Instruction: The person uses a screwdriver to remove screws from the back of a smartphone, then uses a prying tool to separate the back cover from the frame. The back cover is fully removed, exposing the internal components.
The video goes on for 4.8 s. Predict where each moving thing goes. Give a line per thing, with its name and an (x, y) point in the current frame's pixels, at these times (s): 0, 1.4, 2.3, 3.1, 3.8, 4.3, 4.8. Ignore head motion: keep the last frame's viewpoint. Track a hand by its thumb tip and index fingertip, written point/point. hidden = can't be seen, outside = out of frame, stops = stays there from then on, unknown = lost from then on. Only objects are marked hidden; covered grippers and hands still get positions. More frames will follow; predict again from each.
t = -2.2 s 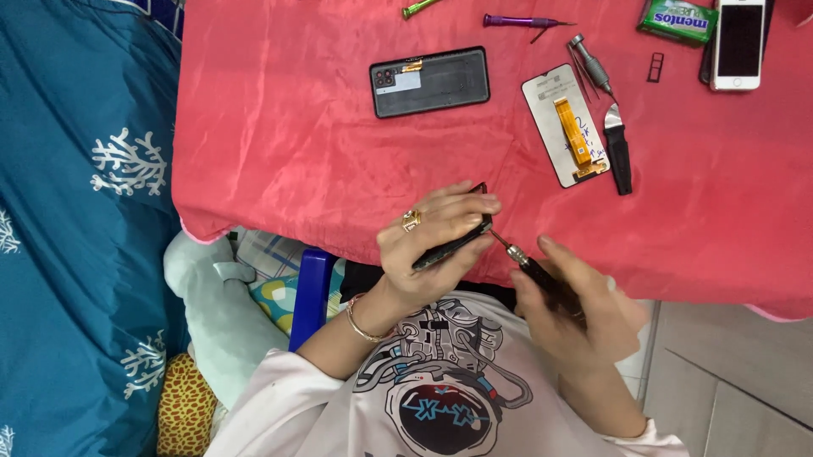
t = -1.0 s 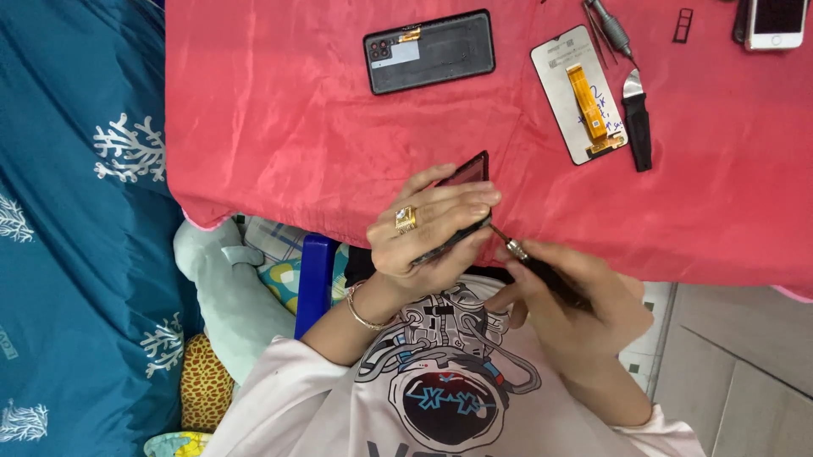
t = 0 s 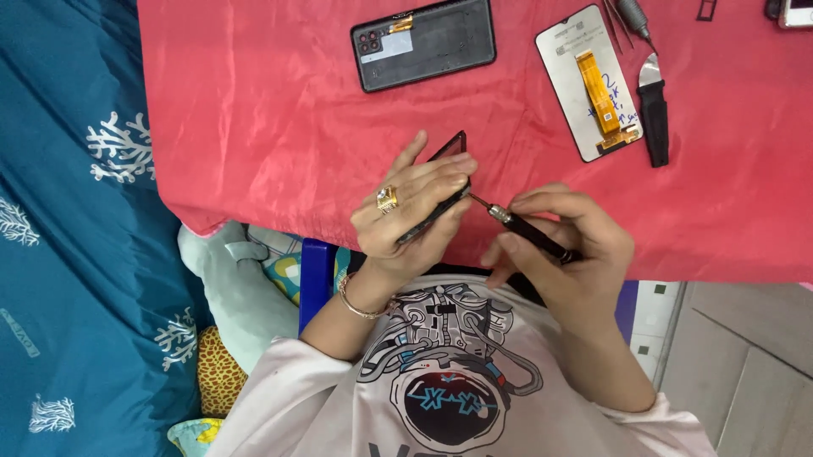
black opened smartphone body: (438, 190) (435, 151) (437, 152) (436, 151) (435, 150) (434, 139) (421, 111)
black precision screwdriver: (523, 228) (516, 190) (518, 189) (516, 187) (517, 179) (520, 168) (525, 135)
left hand: (469, 201)/(460, 184) (464, 162)/(452, 141) (466, 161)/(454, 141) (468, 158)/(456, 138) (467, 154)/(460, 131) (468, 127)/(462, 114) (422, 100)/(422, 81)
right hand: (505, 236)/(518, 212) (502, 197)/(511, 171) (502, 197)/(515, 172) (510, 190)/(515, 170) (510, 188)/(516, 153) (499, 182)/(511, 150) (518, 139)/(519, 115)

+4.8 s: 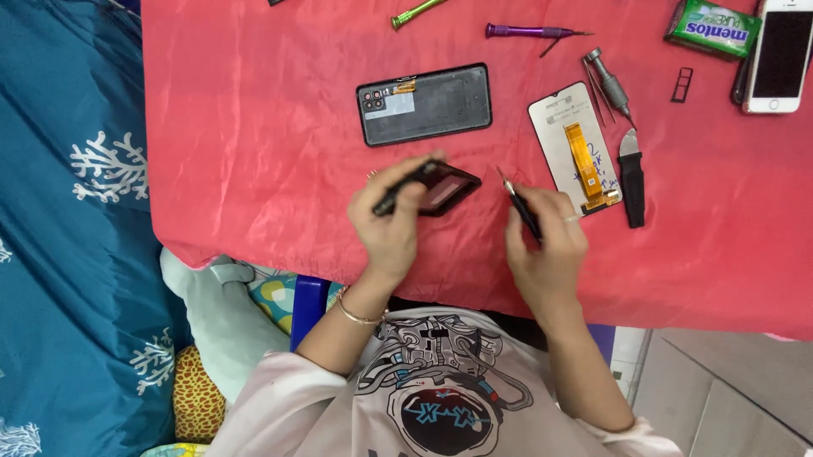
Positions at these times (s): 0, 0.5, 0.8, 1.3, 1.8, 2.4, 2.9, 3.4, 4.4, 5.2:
black opened smartphone body: (429, 189) (458, 198) (466, 214) (463, 190) (500, 197) (442, 194) (432, 190) (438, 200) (448, 218) (445, 219)
black precision screwdriver: (521, 206) (503, 194) (503, 194) (503, 194) (503, 194) (503, 194) (527, 202) (548, 202) (535, 201) (531, 203)
left hand: (431, 182)/(430, 160) (390, 135)/(417, 153) (366, 137)/(433, 113) (380, 127)/(443, 111) (398, 129)/(451, 109) (452, 163)/(474, 120) (404, 134)/(444, 105) (401, 135)/(470, 127) (419, 142)/(485, 145) (427, 153)/(484, 153)
right hand: (514, 206)/(516, 187) (491, 233)/(483, 198) (487, 247)/(471, 208) (469, 235)/(468, 206) (517, 256)/(523, 222) (489, 225)/(504, 196) (520, 214)/(534, 190) (548, 202)/(542, 189) (523, 193)/(522, 185) (520, 199)/(517, 187)

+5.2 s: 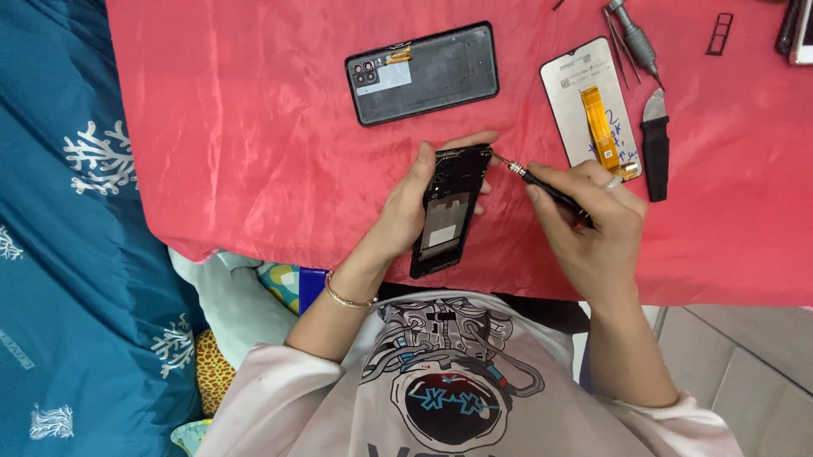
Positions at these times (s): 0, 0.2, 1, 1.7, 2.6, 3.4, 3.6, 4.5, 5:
black opened smartphone body: (448, 211) (449, 210) (452, 214) (465, 223) (472, 230) (469, 232) (468, 231) (471, 221) (448, 227)
black precision screwdriver: (544, 189) (543, 188) (543, 197) (554, 212) (557, 237) (558, 241) (558, 241) (552, 235) (519, 263)
left hand: (425, 139)/(490, 132) (430, 142)/(487, 135) (425, 155)/(487, 143) (436, 191)/(497, 162) (449, 290)/(502, 180) (439, 290)/(498, 186) (439, 287)/(498, 186) (440, 243)/(495, 184) (489, 223)/(481, 199)
right hand: (531, 184)/(528, 171) (532, 183)/(527, 170) (531, 193)/(527, 180) (543, 211)/(543, 194) (535, 237)/(545, 218) (553, 244)/(542, 226) (542, 245)/(539, 228) (538, 240)/(540, 227) (515, 262)/(508, 271)

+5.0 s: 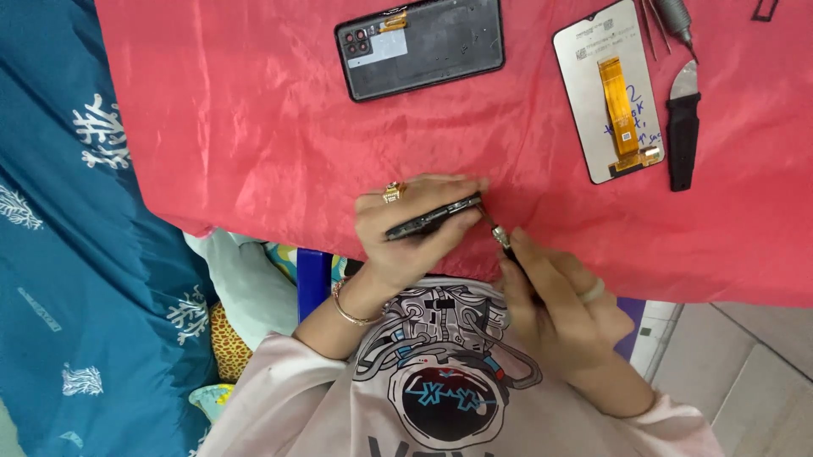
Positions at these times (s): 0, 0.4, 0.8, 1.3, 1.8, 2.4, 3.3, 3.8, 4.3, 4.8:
black opened smartphone body: (434, 217) (432, 226) (428, 233) (422, 232) (425, 230) (426, 226) (431, 211) (430, 206) (429, 203) (419, 196)
black precision screwdriver: (514, 258) (516, 254) (520, 263) (521, 254) (518, 250) (517, 247) (530, 233) (529, 227) (530, 221) (518, 211)
left hand: (480, 214)/(471, 188) (479, 219)/(463, 197) (475, 222)/(459, 205) (465, 217)/(455, 202) (470, 211)/(457, 202) (473, 202)/(456, 194) (478, 187)/(465, 180) (478, 181)/(464, 173) (477, 178)/(464, 170) (465, 171)/(450, 162)
right hand: (510, 257)/(502, 265) (515, 256)/(515, 247) (511, 251)/(516, 246) (516, 253)/(520, 241) (523, 256)/(527, 224) (521, 249)/(523, 219) (525, 232)/(528, 215) (515, 225)/(525, 206) (515, 219)/(523, 215) (502, 213)/(512, 204)

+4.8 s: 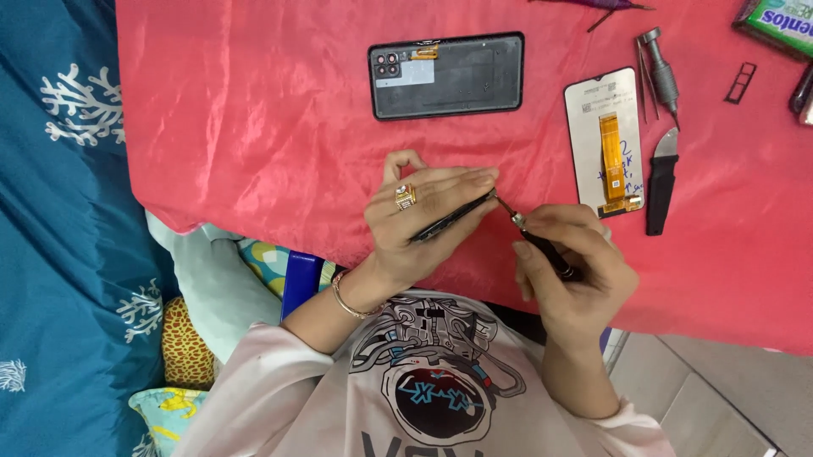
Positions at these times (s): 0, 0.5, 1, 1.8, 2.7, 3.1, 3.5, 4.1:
black opened smartphone body: (451, 216) (436, 199) (389, 159) (383, 155) (399, 186) (445, 222) (451, 231) (461, 239)
black precision screwdriver: (535, 239) (525, 225) (516, 146) (523, 154) (506, 196) (492, 227) (493, 236) (514, 251)
left hand: (494, 198)/(487, 189) (482, 186)/(468, 167) (387, 119)/(387, 98) (353, 110)/(368, 87) (321, 135)/(390, 106) (406, 152)/(487, 149) (422, 162)/(497, 163) (447, 172)/(517, 184)
right hand: (519, 238)/(530, 232) (513, 223)/(521, 213) (507, 144)/(506, 128) (519, 153)/(515, 135) (494, 200)/(504, 175) (483, 222)/(481, 211) (487, 231)/(483, 221) (513, 245)/(504, 235)

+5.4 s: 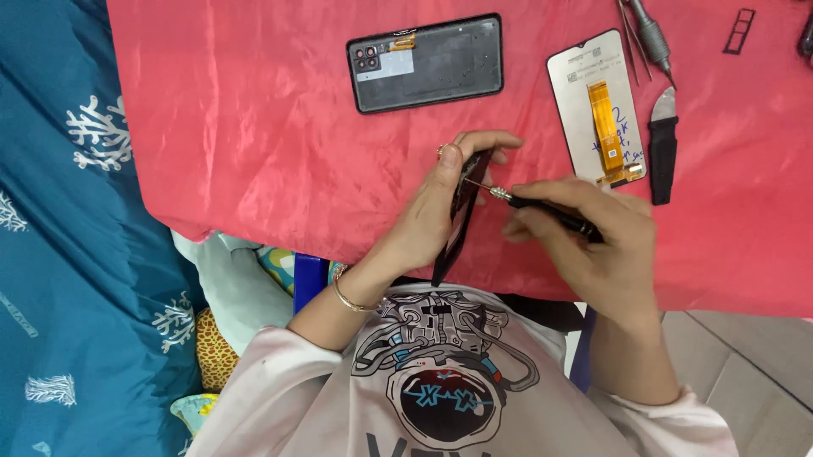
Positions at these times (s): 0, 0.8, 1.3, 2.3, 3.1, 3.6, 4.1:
black opened smartphone body: (461, 215) (469, 207) (465, 205) (447, 206) (409, 191) (395, 192) (391, 193)
black precision screwdriver: (533, 207) (554, 191) (550, 185) (524, 149) (507, 76) (508, 95) (486, 99)
left hand: (446, 150)/(516, 146) (473, 143)/(507, 103) (474, 142)/(506, 104) (443, 133)/(494, 100) (389, 126)/(433, 97) (371, 123)/(423, 108) (361, 115)/(419, 104)
right hand: (520, 208)/(516, 194) (535, 200)/(544, 177) (537, 195)/(540, 173) (475, 154)/(483, 145) (492, 102)/(497, 94) (488, 112)/(486, 97) (473, 104)/(474, 94)

